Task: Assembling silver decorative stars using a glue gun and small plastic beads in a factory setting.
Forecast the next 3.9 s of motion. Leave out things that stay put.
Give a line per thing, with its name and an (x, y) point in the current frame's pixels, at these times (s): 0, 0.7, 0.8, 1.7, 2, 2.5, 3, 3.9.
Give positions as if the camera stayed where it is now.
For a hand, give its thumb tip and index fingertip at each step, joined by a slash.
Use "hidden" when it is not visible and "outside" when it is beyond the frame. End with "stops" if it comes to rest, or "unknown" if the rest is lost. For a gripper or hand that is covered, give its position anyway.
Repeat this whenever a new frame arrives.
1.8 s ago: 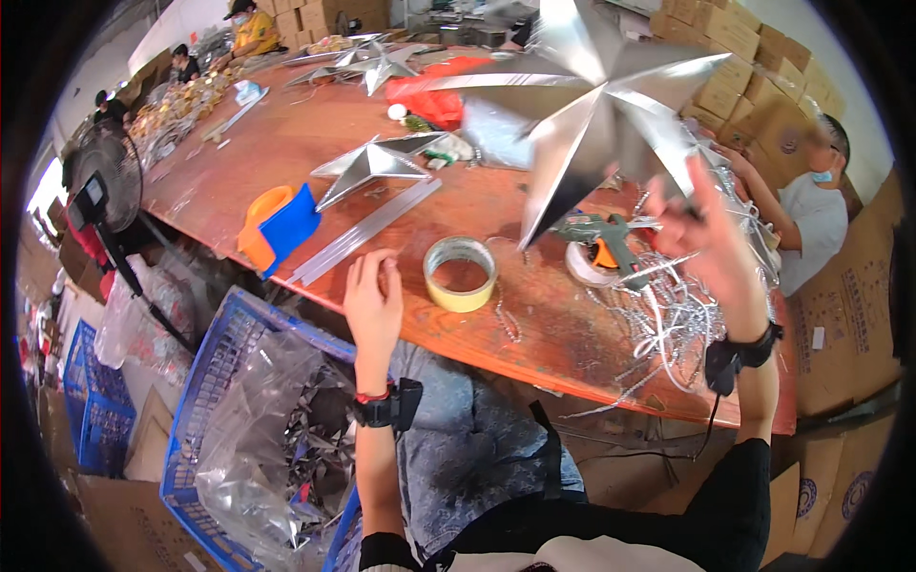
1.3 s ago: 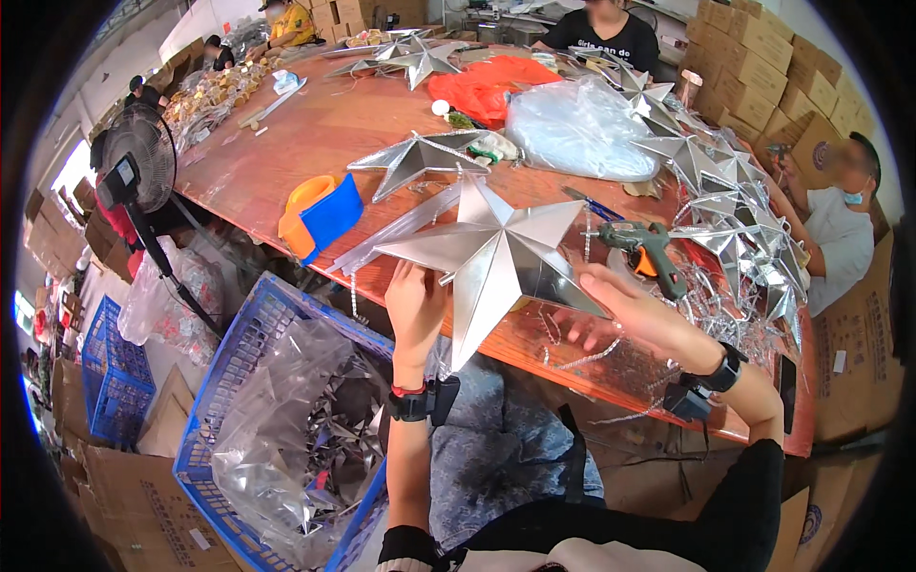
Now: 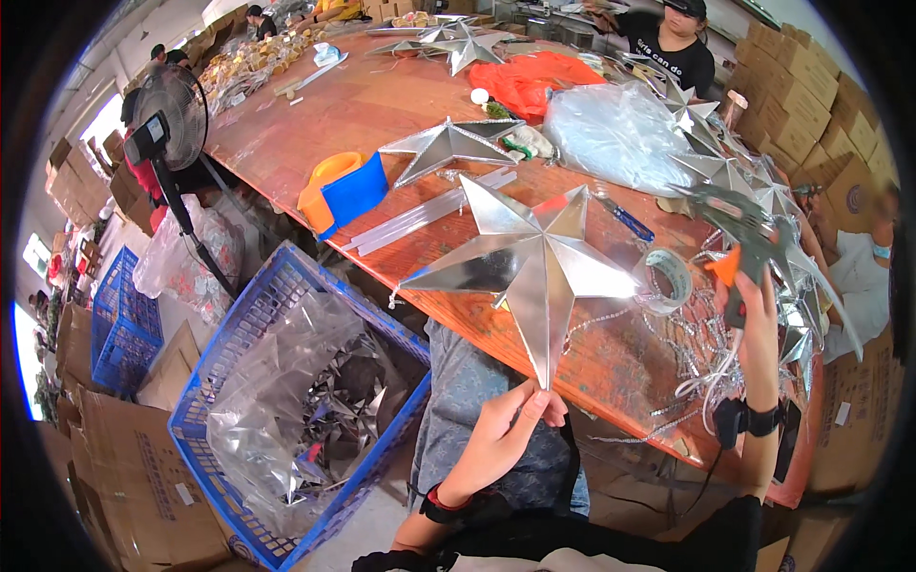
silver five-pointed star: (541, 237) (540, 241) (541, 241) (549, 243) (554, 244) (557, 246) (560, 247) (543, 243)
dark green hot glue gun with orange trigger: (741, 229) (674, 391) (671, 392) (676, 325) (672, 322) (669, 262) (659, 238) (687, 275)
silver bead string: (580, 412) (603, 433) (602, 434) (604, 431) (605, 429) (601, 429) (597, 429) (537, 420)
left hand: (544, 395)/(558, 402) (554, 408)/(564, 415) (554, 410)/(564, 414) (553, 414)/(564, 419) (554, 414)/(564, 419) (554, 414)/(560, 421) (556, 415)/(563, 418) (523, 447)/(525, 452)
right hand: (743, 272)/(735, 257) (666, 425)/(671, 383) (664, 428)/(671, 382) (672, 363)/(679, 321) (676, 350)/(679, 304) (660, 300)/(656, 288) (655, 267)/(657, 293) (711, 275)/(701, 285)

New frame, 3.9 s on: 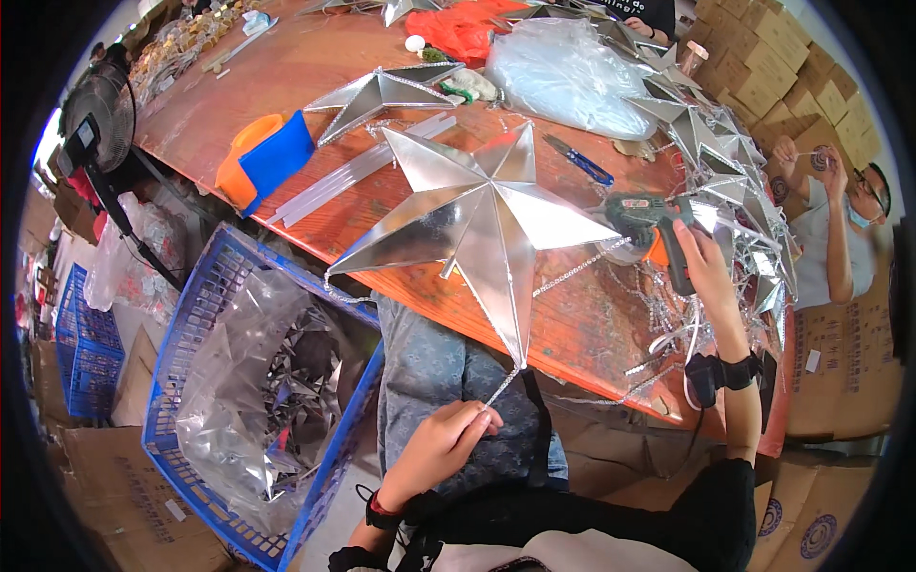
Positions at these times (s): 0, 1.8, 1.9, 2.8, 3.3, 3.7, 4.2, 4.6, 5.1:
silver five-pointed star: (490, 193) (482, 193) (480, 192) (479, 198) (486, 189) (483, 189) (487, 190) (484, 193) (466, 177)
dark green hot glue gun with orange trigger: (651, 222) (672, 238) (672, 238) (672, 238) (672, 238) (672, 238) (672, 238) (672, 238) (661, 228)
silver bead string: (501, 389) (590, 355) (593, 312) (508, 268) (508, 269) (506, 269) (507, 269) (500, 265) (415, 227)
silver bead string: (577, 267) (577, 267) (577, 267) (577, 267) (577, 267) (577, 267) (577, 267) (577, 267) (542, 307)
left hand: (490, 420)/(492, 424) (485, 322)/(530, 322) (483, 323)/(528, 323) (471, 299)/(476, 273) (485, 255)/(493, 216) (486, 252)/(490, 215) (450, 276)/(454, 235) (521, 341)/(478, 301) (404, 282)/(369, 254)
right hand: (680, 222)/(668, 233) (716, 308)/(711, 294) (675, 234)/(670, 221) (497, 184)/(494, 180) (500, 173)/(493, 170) (503, 171)/(497, 176) (605, 156)/(596, 162) (694, 224)/(682, 234) (661, 239)/(683, 239)

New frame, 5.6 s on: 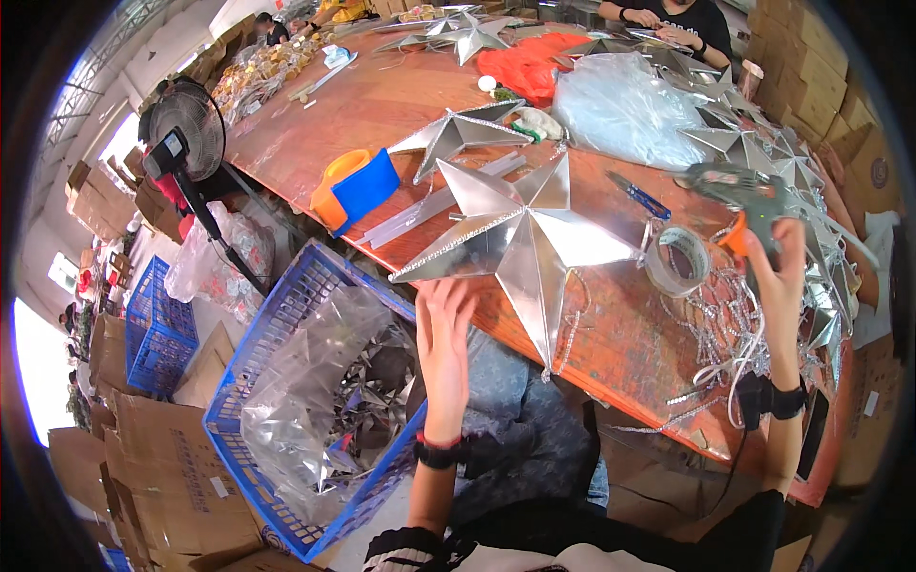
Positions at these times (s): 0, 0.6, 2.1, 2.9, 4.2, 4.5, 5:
dark green hot glue gun with orange trigger: (747, 197) (655, 339) (631, 336) (609, 272) (599, 212) (610, 222) (693, 233)
silver bead string: (568, 343) (567, 387) (558, 395) (565, 393) (569, 389) (568, 390) (552, 392)
left hand: (432, 304)/(446, 273) (539, 396)/(550, 403) (557, 422)/(553, 418) (558, 418)/(552, 413) (554, 413)/(549, 410) (553, 415)/(549, 410) (541, 422)/(540, 422)
right hand: (752, 241)/(766, 236) (675, 392)/(679, 350) (665, 377)/(673, 340) (660, 309)/(661, 297) (642, 239)/(656, 258) (643, 264)/(651, 260) (707, 254)/(712, 246)

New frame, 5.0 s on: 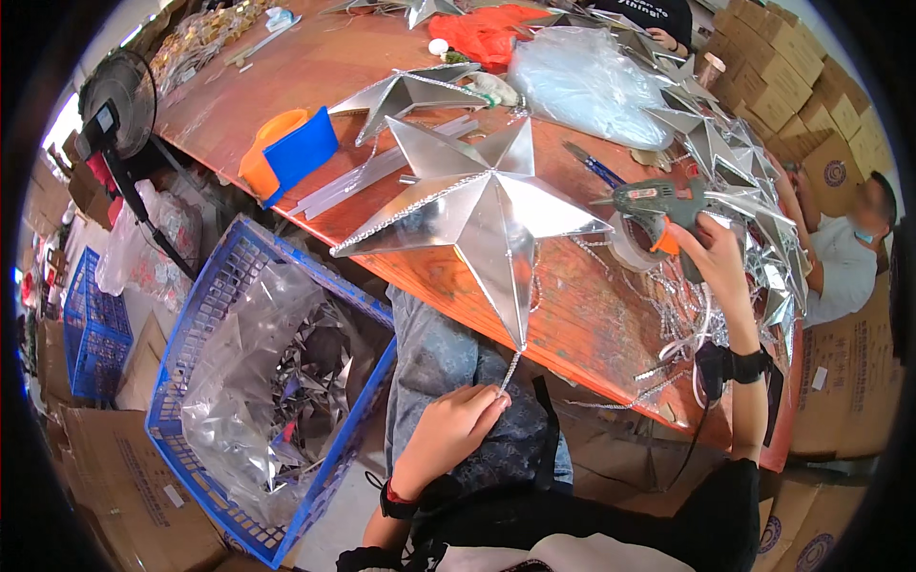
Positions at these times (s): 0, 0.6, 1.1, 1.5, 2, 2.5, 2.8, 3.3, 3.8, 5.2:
silver bead string: (412, 207) (412, 207) (412, 207) (412, 207) (409, 211) (410, 208) (412, 209) (355, 244) stops
silver bead string: (510, 372) (517, 384) (514, 380) (574, 405) (591, 328) (530, 249) (515, 256) stops
left hand: (501, 405)/(499, 404) (538, 424)/(562, 424) (542, 409)/(561, 387) (493, 346)/(545, 339) (496, 328)/(532, 325) (499, 320)/(532, 324) (465, 323)/(476, 325) (493, 251)/(495, 215) (502, 248)/(496, 211) (496, 240)/(492, 195)
right hand: (672, 231)/(674, 223) (621, 380)/(600, 360) (575, 435)/(557, 438) (644, 480)/(643, 481) (696, 276)/(698, 261) (531, 171)/(529, 164) (511, 180)/(509, 174) (500, 178)/(501, 175) (504, 168)/(500, 160) (519, 158)/(506, 159)

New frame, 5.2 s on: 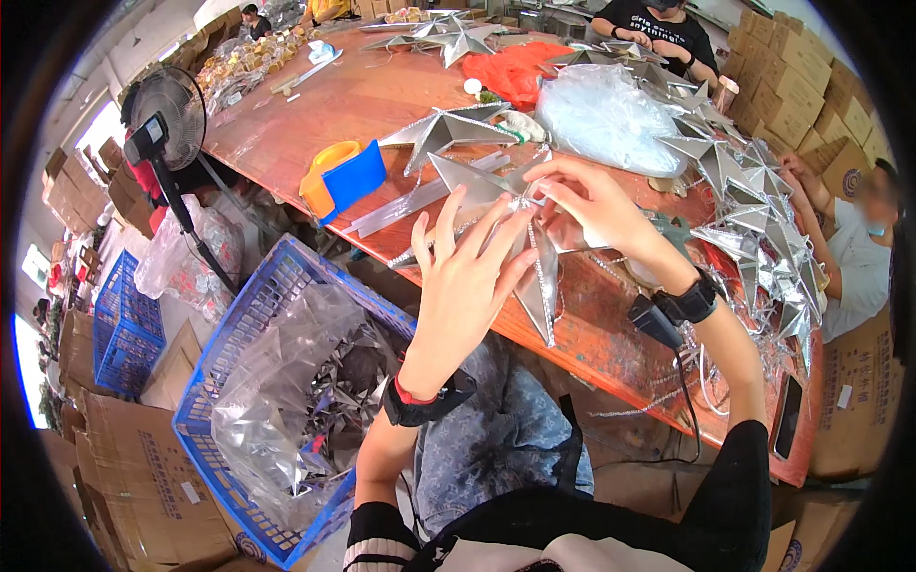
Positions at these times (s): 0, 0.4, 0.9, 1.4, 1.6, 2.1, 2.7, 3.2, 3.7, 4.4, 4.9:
dark green hot glue gun with orange trigger: (668, 230) (668, 230) (658, 234) (697, 202) (702, 243) (651, 332) (648, 335) (648, 272) (641, 260) (625, 195) (626, 194)
silver bead string: (402, 259) (458, 229) (446, 220) (484, 175) stops
silver bead string: (542, 276) (543, 270) (521, 265) (458, 225) stops
silver bead string: (607, 270) (607, 270) (607, 265) (526, 358) (539, 371) (536, 371) (532, 378) (531, 377) (533, 382) (541, 383) (543, 381)
left hand: (525, 254)/(522, 218) (504, 325)/(504, 301) (533, 306)/(494, 281) (429, 261)/(422, 233) (426, 285)/(438, 262) (534, 384)/(542, 393) (528, 409)/(538, 410) (513, 397)/(522, 397) (508, 397)/(522, 392) (523, 408)/(537, 394) (522, 409)/(532, 407)
right hand: (544, 187)/(533, 189) (687, 211)/(684, 216) (669, 255)/(692, 253) (703, 244)/(698, 231) (707, 296)/(694, 263) (653, 370)/(655, 332) (657, 369)/(657, 335) (649, 311)/(648, 288) (646, 295)/(643, 299) (624, 230)/(628, 244) (630, 226)/(634, 235)

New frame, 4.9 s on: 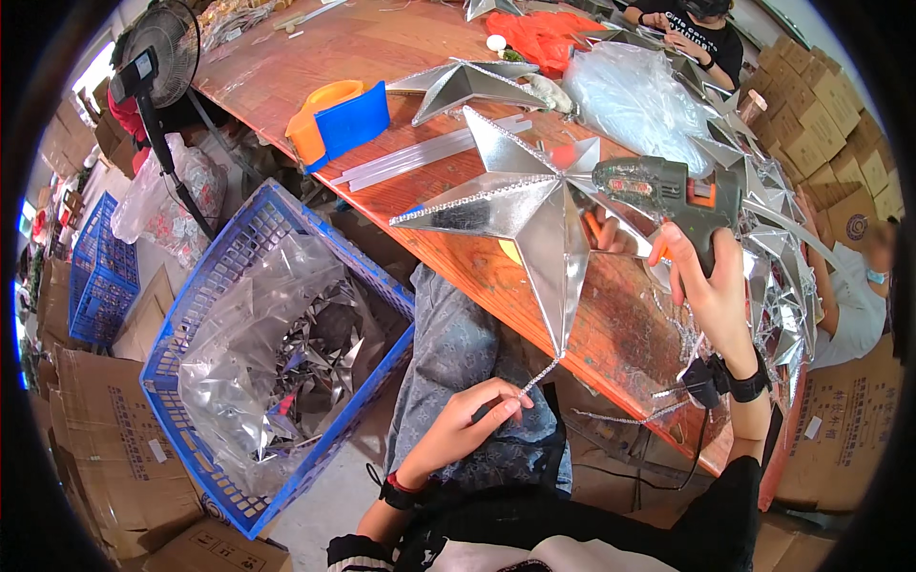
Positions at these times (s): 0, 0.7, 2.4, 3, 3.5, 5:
dark green hot glue gun with orange trigger: (673, 193) (685, 245) stops
silver bead string: (540, 376) (536, 377) (523, 368) (550, 392) (611, 436) (562, 270)
left hand: (515, 406)/(525, 404) (515, 409)/(521, 394) (530, 401)/(546, 404) (562, 445)/(569, 436) (517, 310)/(569, 321) (582, 282)/(570, 242)
right hand: (671, 229)/(669, 238) (685, 282)/(679, 278) (662, 373)/(670, 362) (592, 462)/(586, 447) (665, 518)/(673, 509) (570, 183)/(564, 174)

